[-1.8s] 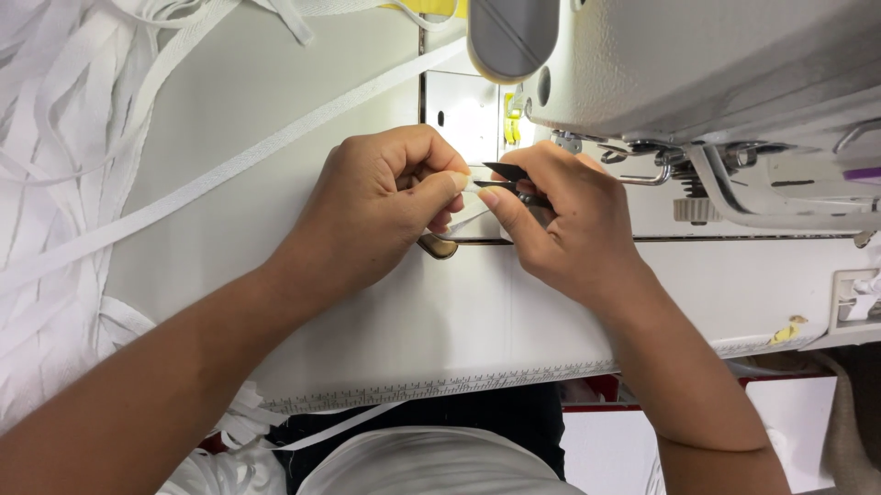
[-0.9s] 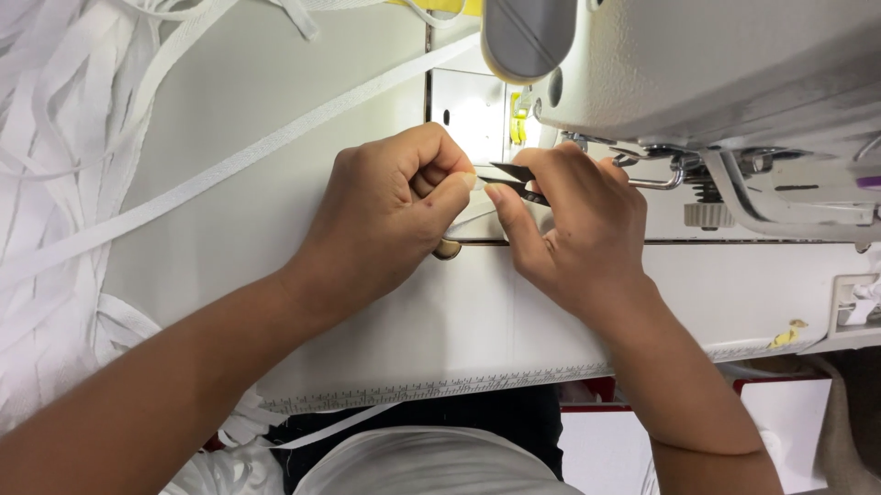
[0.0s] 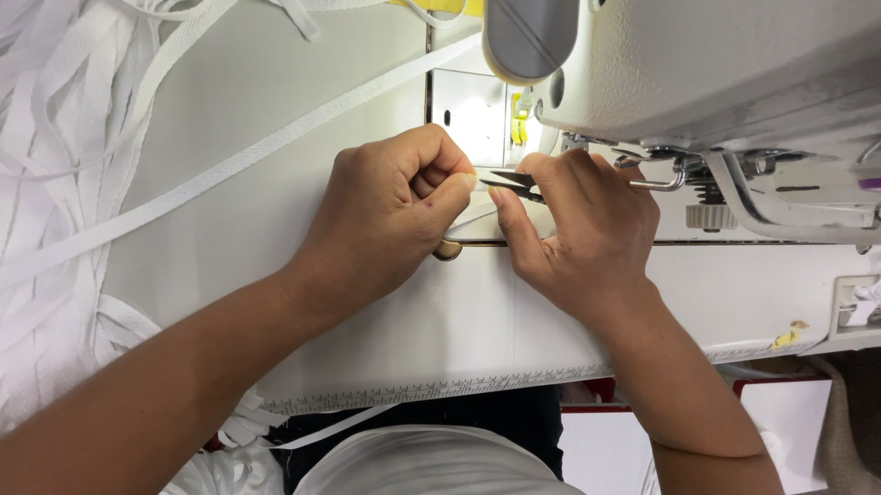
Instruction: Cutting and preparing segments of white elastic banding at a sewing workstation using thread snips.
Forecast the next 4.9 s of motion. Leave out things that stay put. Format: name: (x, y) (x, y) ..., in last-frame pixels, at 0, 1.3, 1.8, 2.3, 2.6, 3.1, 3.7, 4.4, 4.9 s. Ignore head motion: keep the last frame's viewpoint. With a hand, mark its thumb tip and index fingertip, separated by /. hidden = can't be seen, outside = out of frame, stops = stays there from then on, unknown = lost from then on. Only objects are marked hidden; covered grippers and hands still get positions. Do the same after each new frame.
black thread snips: (531, 188) (528, 187) (528, 191) (532, 190) (530, 190) (528, 190) (550, 196) (537, 187) (535, 192)
left hand: (461, 183)/(461, 206) (463, 184)/(464, 206) (468, 183)/(467, 208) (466, 181)/(465, 203) (467, 182)/(466, 204) (470, 185)/(470, 206) (477, 181)/(478, 199) (471, 178)/(466, 202) (468, 181)/(466, 204)
right hand: (501, 183)/(525, 176) (502, 184)/(520, 172) (503, 190)/(513, 182) (507, 186)/(522, 181) (506, 185)/(526, 179) (506, 189)/(521, 180) (501, 179)/(503, 191) (509, 198)/(511, 169) (509, 186)/(524, 175)

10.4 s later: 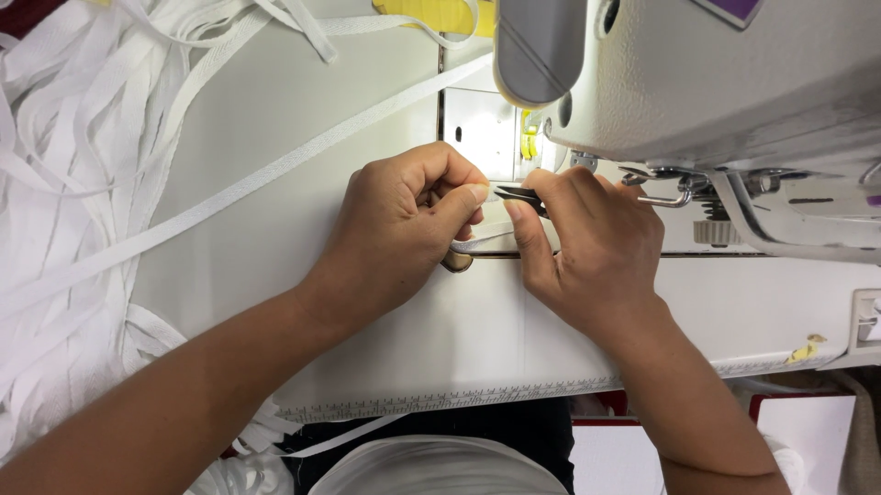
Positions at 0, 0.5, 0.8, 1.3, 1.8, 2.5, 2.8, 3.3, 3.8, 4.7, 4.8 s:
black thread snips: (535, 201) (544, 196) (525, 190) (536, 209) (541, 229) (554, 240) (544, 247) (555, 230) (555, 215) (530, 209) (531, 208)
left hand: (477, 193)/(476, 214) (475, 183)/(479, 200) (476, 182)/(481, 202) (470, 174)/(478, 191) (491, 210)/(481, 221) (471, 180)/(471, 197) (481, 198)/(481, 217) (482, 209)/(479, 231) (480, 191)/(476, 209) (483, 205)/(479, 224) (484, 204)/(481, 223)
right hand: (518, 197)/(531, 189) (523, 199)/(529, 187) (515, 198)/(517, 190) (501, 211)/(515, 195) (510, 202)/(515, 222) (509, 209)/(511, 189) (508, 192)/(501, 194) (513, 200)/(510, 220) (508, 224)/(515, 200) (507, 214)/(520, 205) (508, 212)/(524, 207)

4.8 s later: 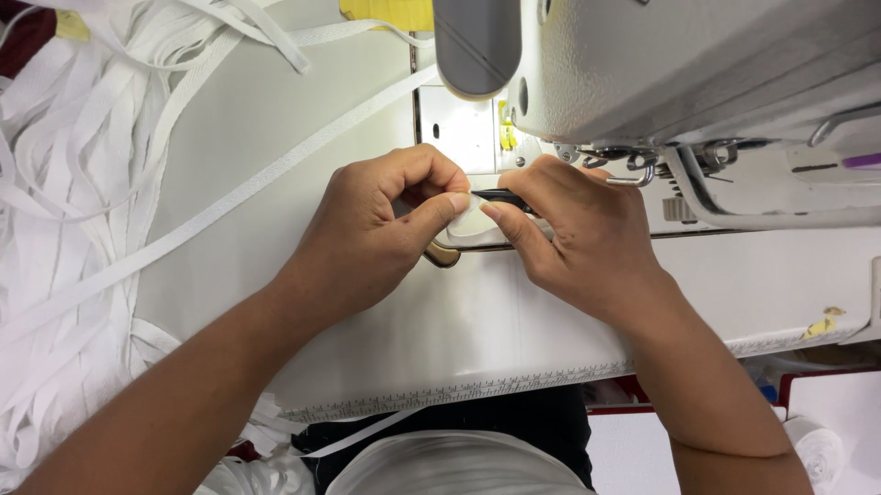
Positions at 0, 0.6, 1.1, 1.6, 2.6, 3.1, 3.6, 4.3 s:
black thread snips: (515, 199) (537, 205) (552, 198) (520, 251) (568, 185) (553, 201) (527, 200) (522, 197)
white elastic strip: (464, 227) (476, 229) (474, 224) (469, 238) (482, 195) (477, 204) (467, 212) (467, 212)
left hand: (462, 200)/(461, 219) (480, 207)/(463, 222) (466, 201)/(465, 219) (464, 210)/(454, 229) (480, 202)/(467, 214) (471, 203)/(459, 225) (454, 198)/(451, 223) (454, 197)/(452, 221)
right hand: (491, 205)/(509, 200) (489, 198)/(497, 215) (498, 190)/(500, 207) (492, 202)/(489, 214) (494, 187)/(497, 210) (487, 191)/(494, 216) (480, 215)/(501, 193) (493, 191)/(523, 191)

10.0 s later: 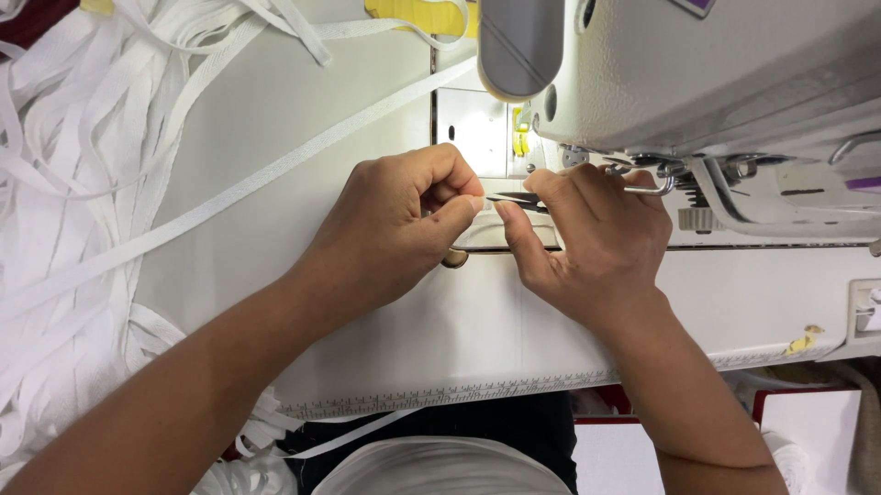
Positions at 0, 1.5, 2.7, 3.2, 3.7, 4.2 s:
black thread snips: (531, 202) (535, 227) (546, 231) (529, 272) (555, 247) (550, 244)
white elastic strip: (486, 217) (453, 186) (480, 249) (480, 247) (490, 220) (488, 215)
left hand: (468, 206)/(469, 225) (441, 143)/(454, 148) (464, 240)/(470, 225) (484, 216)/(461, 219) (479, 199)/(470, 203) (474, 193)/(459, 199)
right hand: (504, 195)/(534, 189) (484, 226)/(499, 205) (479, 220)/(468, 225) (492, 205)/(483, 229) (506, 189)/(498, 210) (503, 189)/(493, 209)

